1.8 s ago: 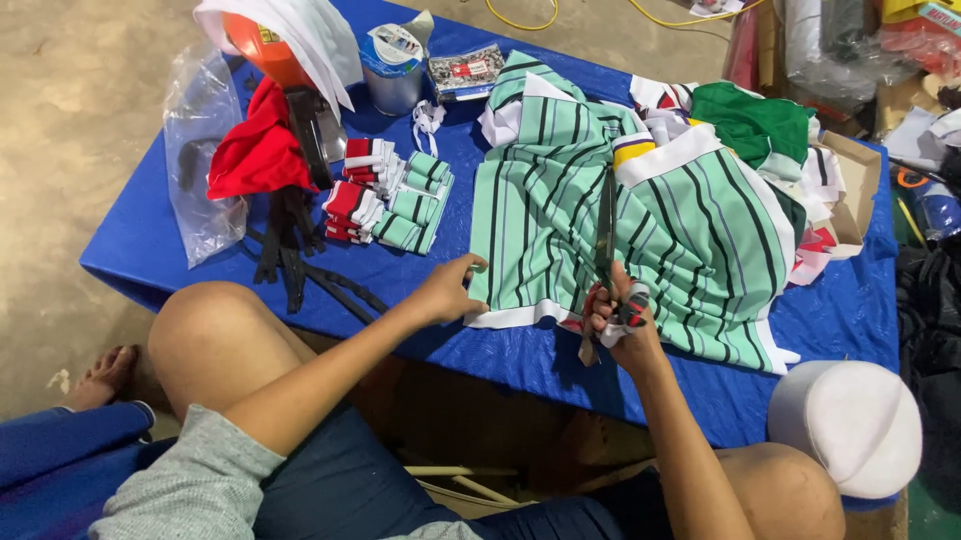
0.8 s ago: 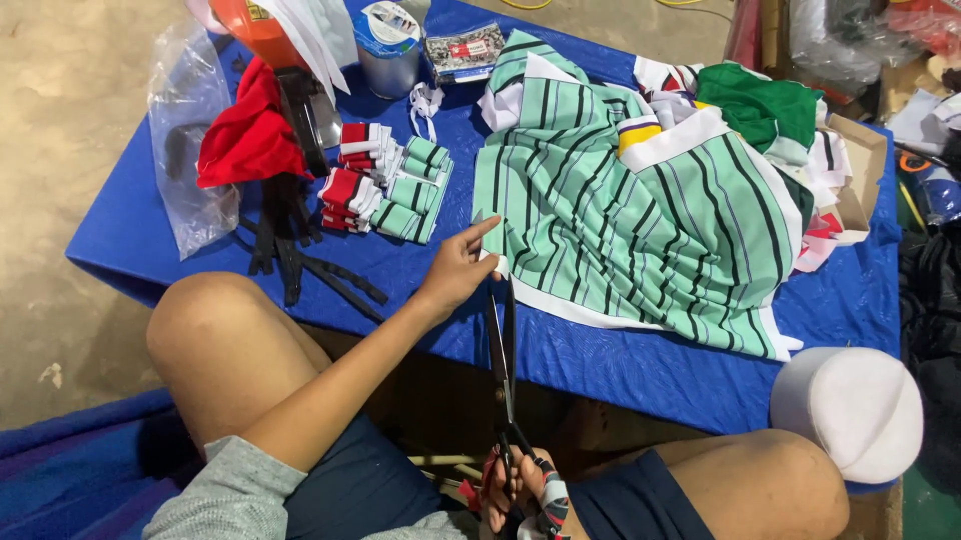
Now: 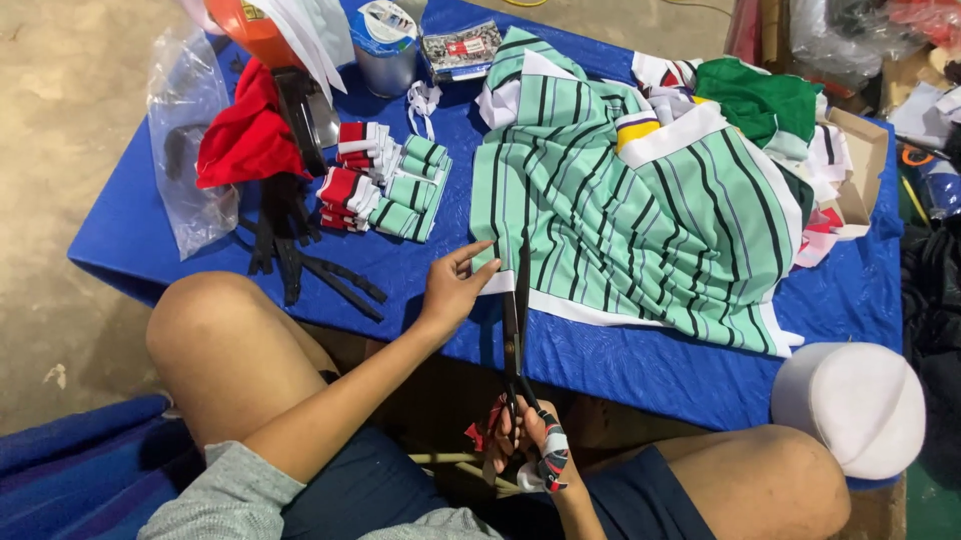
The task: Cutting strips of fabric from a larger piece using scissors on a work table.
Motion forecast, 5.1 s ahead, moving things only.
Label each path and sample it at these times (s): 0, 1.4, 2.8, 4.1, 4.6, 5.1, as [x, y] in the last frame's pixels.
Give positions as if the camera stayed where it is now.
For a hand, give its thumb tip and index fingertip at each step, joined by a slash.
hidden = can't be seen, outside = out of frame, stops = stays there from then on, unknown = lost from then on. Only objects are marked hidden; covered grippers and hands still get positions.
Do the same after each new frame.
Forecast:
left hand: [497, 262]/[492, 242] [516, 283]/[505, 245] [517, 283]/[506, 244] [498, 243]/[503, 230] [510, 261]/[511, 266] [521, 270]/[526, 252]
right hand: [526, 410]/[504, 433] [529, 414]/[514, 435] [517, 408]/[517, 443] [517, 427]/[503, 449] [524, 427]/[504, 446] [545, 437]/[510, 445]

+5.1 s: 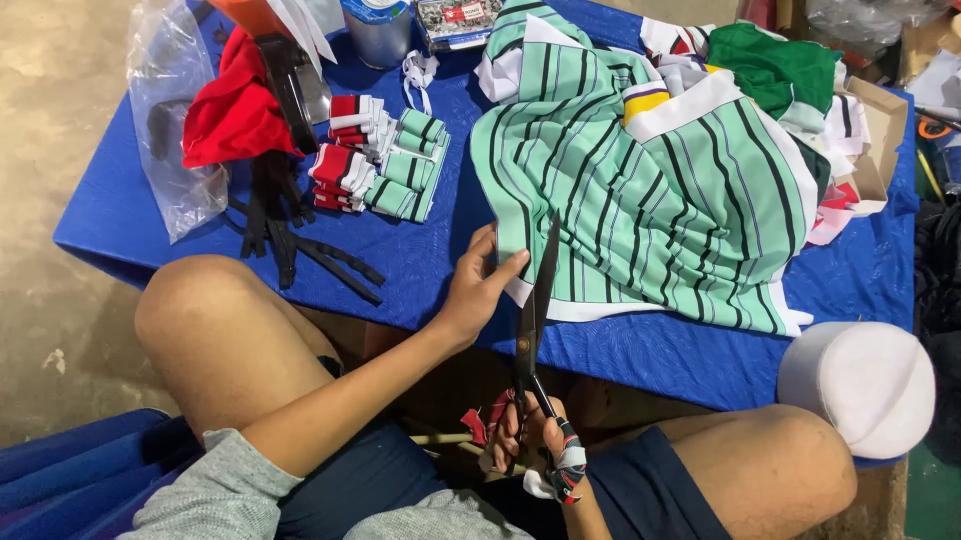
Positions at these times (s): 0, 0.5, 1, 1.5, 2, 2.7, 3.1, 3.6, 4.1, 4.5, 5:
left hand: [523, 252]/[528, 233] [515, 256]/[509, 264] [519, 264]/[519, 262] [518, 265]/[516, 264] [514, 257]/[492, 238] [491, 218]/[492, 250] [485, 220]/[487, 254] [485, 220]/[487, 255] [488, 218]/[488, 253] stops
right hand: [549, 424]/[512, 432] [552, 425]/[516, 435] [542, 423]/[520, 436] [536, 419]/[519, 438] [533, 418]/[516, 440] [530, 436]/[508, 443] [528, 438]/[510, 443] [522, 435]/[510, 446] [517, 430]/[513, 448] [526, 436]/[515, 447] [520, 428]/[516, 448]

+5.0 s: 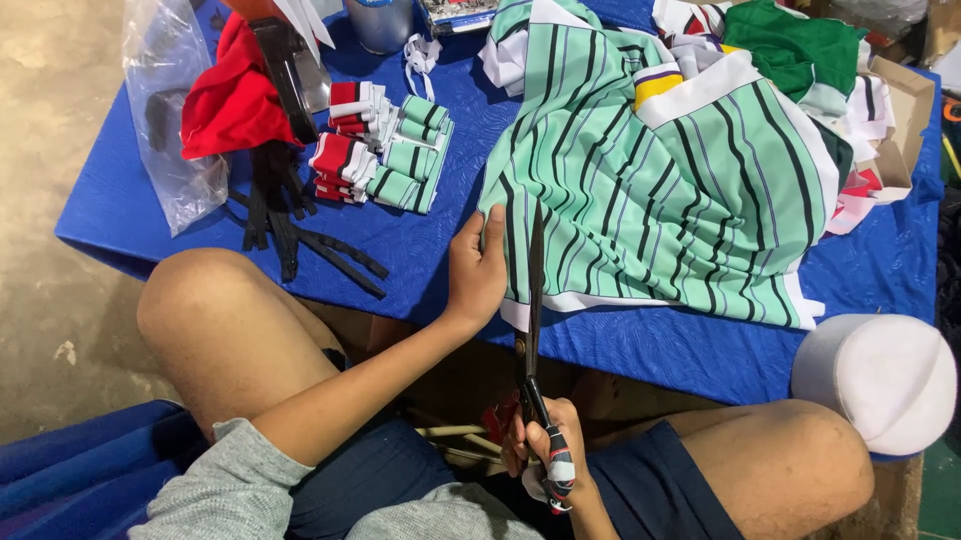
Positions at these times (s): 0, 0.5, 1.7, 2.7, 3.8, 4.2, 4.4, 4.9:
large black scissors with cloth-wrapped handles: [527, 347] [530, 348] [533, 348] [577, 360] [575, 245] [579, 251] [580, 251] [572, 250]
left hand: [497, 212]/[494, 249] [499, 220]/[497, 256] [505, 226]/[495, 266] [486, 217]/[460, 165] [454, 293]/[424, 287] [513, 254]/[516, 205] [506, 227]/[505, 170] [505, 170]/[489, 187]
right hand: [525, 425]/[520, 444] [533, 430]/[523, 443] [531, 430]/[525, 445] [580, 445]/[571, 456] [560, 287]/[559, 321] [555, 276]/[554, 319] [550, 278]/[552, 321] [552, 278]/[549, 304]

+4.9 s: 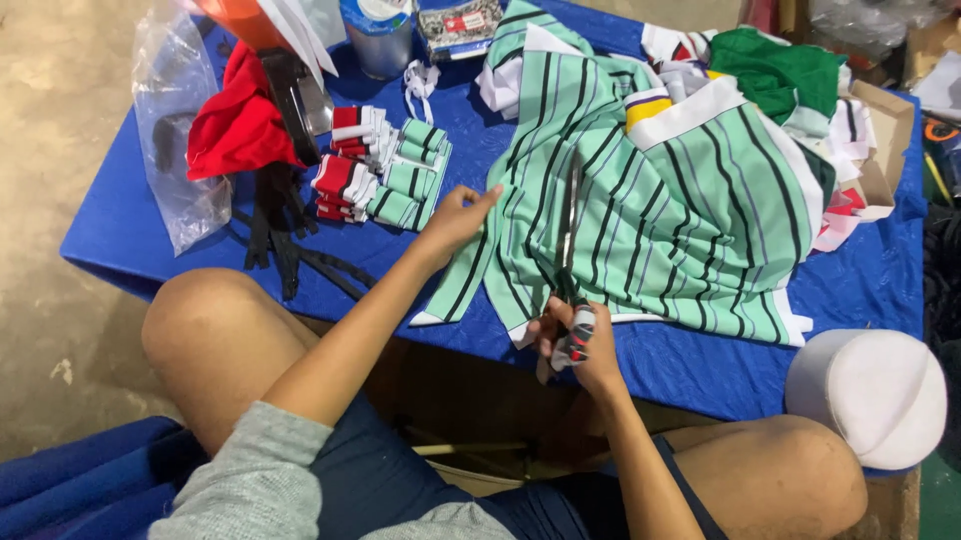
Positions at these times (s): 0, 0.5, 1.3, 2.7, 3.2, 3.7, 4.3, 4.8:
large black scissors with cloth-wrapped handles: [566, 267] [567, 254] [607, 223] [548, 364] [554, 357] [530, 380] [541, 305] [520, 333]
left hand: [500, 190]/[485, 206] [504, 157]/[486, 155] [498, 166]/[485, 127] [495, 254]/[489, 250] [497, 245]/[483, 260] [500, 236]/[501, 208] [500, 217]/[512, 235] [502, 193]/[496, 211]
right hand: [547, 295]/[544, 320] [582, 315]/[555, 332] [609, 260]/[587, 287] [564, 426]/[552, 442] [600, 404]/[584, 434] [574, 442]/[534, 470] [558, 385]/[542, 400] [537, 400]/[525, 424]

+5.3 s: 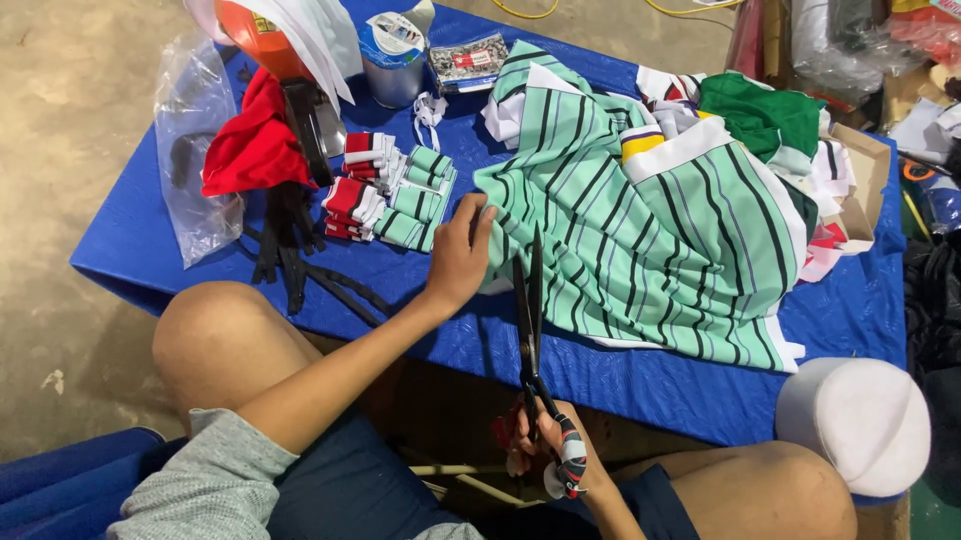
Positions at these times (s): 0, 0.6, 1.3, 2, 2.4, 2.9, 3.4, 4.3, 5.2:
left hand: [493, 211]/[495, 215] [480, 240]/[483, 244] [476, 242]/[483, 243] [476, 238]/[486, 240] [478, 237]/[488, 236] [478, 238]/[487, 239] [480, 239]/[487, 240] [488, 206]/[505, 223] [482, 232]/[498, 221]

